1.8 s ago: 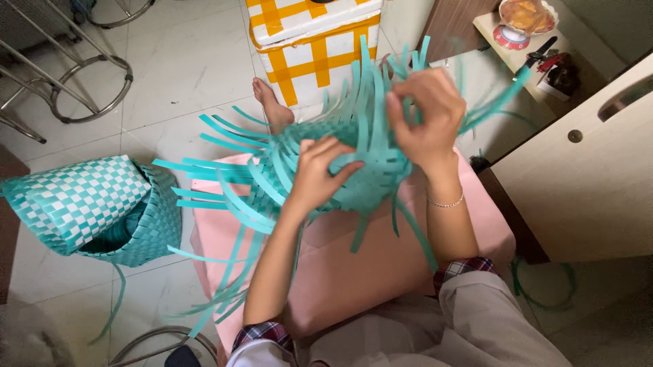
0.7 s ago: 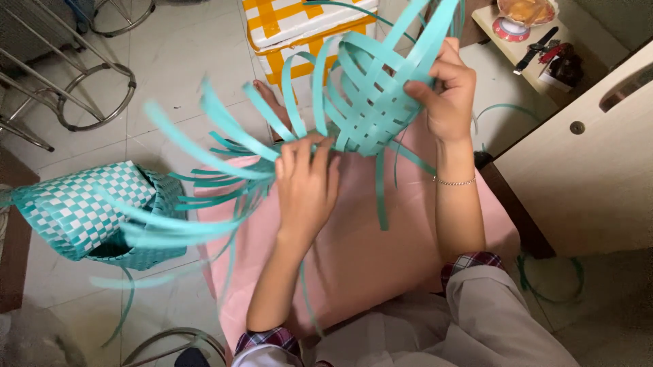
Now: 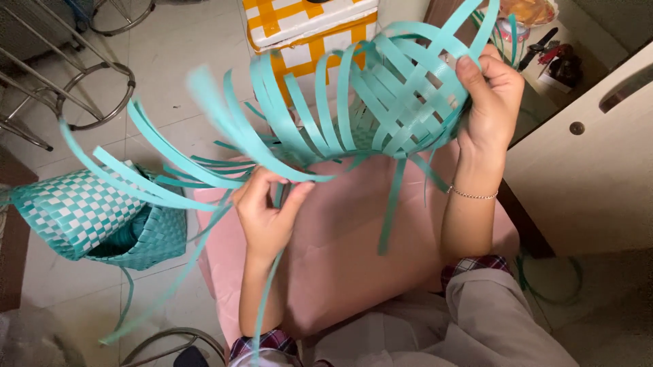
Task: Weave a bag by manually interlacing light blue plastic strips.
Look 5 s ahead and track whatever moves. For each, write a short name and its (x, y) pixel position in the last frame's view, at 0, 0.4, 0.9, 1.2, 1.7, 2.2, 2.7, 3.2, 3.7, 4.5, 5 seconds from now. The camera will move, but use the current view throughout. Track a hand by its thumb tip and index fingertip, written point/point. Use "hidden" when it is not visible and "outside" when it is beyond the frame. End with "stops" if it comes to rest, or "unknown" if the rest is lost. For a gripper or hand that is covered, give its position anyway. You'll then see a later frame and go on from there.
partly woven light blue plastic strip bag: (372, 114) (364, 121) (356, 128) (357, 132) (358, 133) (348, 143) (344, 135) (337, 138) stops
left hand: (308, 180)/(296, 183) (365, 168)/(340, 137) (365, 164)/(353, 139) (364, 170)/(336, 137) (356, 172)/(344, 159) (383, 176)/(360, 149) (358, 164)/(335, 141) (329, 149)/(300, 123) (320, 142)/(273, 113) (340, 147)/(335, 128) (349, 154)/(329, 120)
right hand: (459, 58)/(468, 93) (435, 70)/(442, 87) (412, 82)/(424, 96) (425, 70)/(431, 85) (420, 67)/(424, 84) (384, 89)/(394, 99) (376, 119)/(384, 90) (357, 178)/(359, 123) (347, 155)/(346, 119) (354, 137)/(350, 95) (342, 133)/(346, 88)

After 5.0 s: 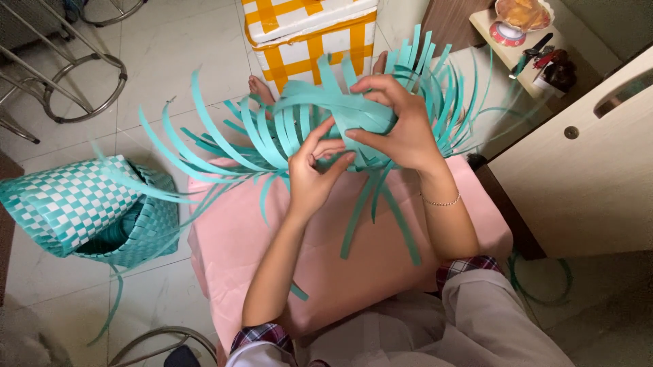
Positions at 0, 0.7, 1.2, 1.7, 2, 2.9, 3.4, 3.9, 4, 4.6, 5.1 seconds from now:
partly woven light blue plastic strip bag: (339, 133) (336, 136) (339, 145) stops
left hand: (351, 154)/(332, 119) (361, 164)/(354, 172) (350, 150)/(325, 128) (336, 148)/(326, 126) (346, 151)/(340, 132) (348, 147)/(345, 142) (354, 154)/(349, 150) (349, 151)/(345, 136) (347, 149)/(341, 132) (337, 149)/(326, 132) (332, 152)/(315, 152)
right hand: (345, 132)/(351, 87) (354, 125)/(362, 90) (359, 139)/(355, 77) (355, 164)/(357, 82) (346, 139)/(347, 76) (357, 131)/(352, 89) (350, 139)/(353, 82) (355, 137)/(362, 62) (360, 136)/(367, 61) (348, 160)/(332, 98) (351, 153)/(344, 127)

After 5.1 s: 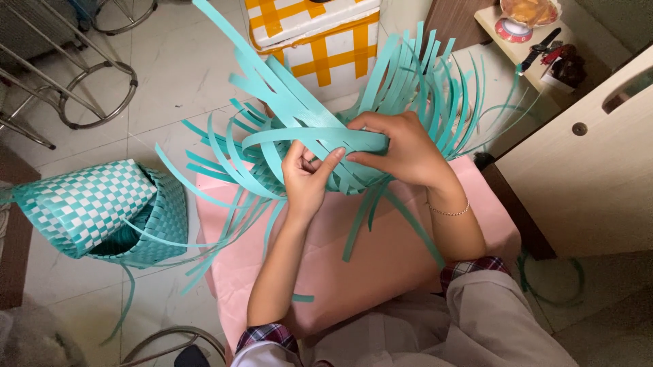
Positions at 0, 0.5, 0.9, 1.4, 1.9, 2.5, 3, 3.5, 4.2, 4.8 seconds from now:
left hand: (334, 155)/(317, 155) (329, 154)/(309, 141) (325, 150)/(291, 125) (321, 140)/(276, 119) (317, 140)/(275, 116) (349, 154)/(327, 122) (352, 153)/(343, 145) (346, 149)/(342, 142) (350, 156)/(347, 147) (345, 147)/(340, 143)
right hand: (351, 156)/(344, 131) (352, 157)/(341, 135) (356, 151)/(360, 137) (369, 155)/(381, 135) (367, 143)/(371, 128) (360, 145)/(363, 132) (365, 132)/(364, 127) (357, 147)/(363, 133) (360, 135)/(366, 124) (361, 145)/(361, 138)

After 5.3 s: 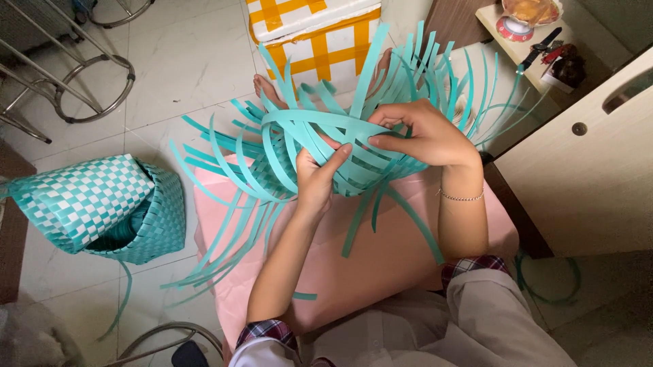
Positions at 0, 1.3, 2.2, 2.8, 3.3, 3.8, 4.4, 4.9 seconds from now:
left hand: (349, 147)/(339, 145) (351, 146)/(349, 136) (370, 172)/(371, 159) (346, 143)/(346, 131) (294, 132)/(296, 121) (275, 130)/(271, 108) (319, 132)/(335, 124) (310, 144)/(315, 117)
right hand: (371, 140)/(365, 136) (362, 142)/(362, 135) (368, 121)/(352, 125) (367, 131)/(358, 133) (382, 121)/(383, 118) (379, 84)/(372, 91) (382, 83)/(374, 88) (373, 89)/(365, 97)

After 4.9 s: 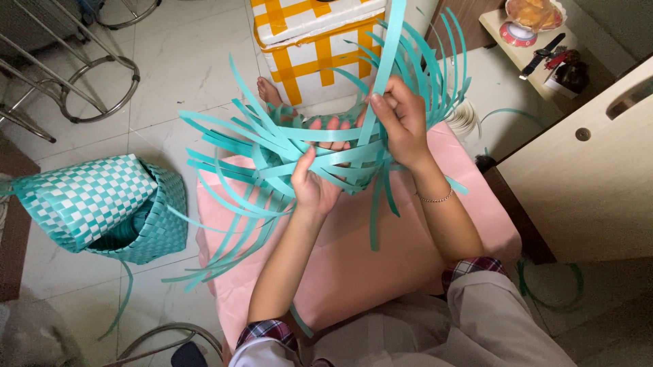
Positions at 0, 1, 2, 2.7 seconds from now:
left hand: (314, 147)/(319, 120) (365, 159)/(367, 134) (352, 152)/(352, 154) (322, 134)/(327, 120)
right hand: (376, 94)/(369, 102) (431, 82)/(420, 88) (398, 73)/(406, 73) (378, 92)/(384, 84)

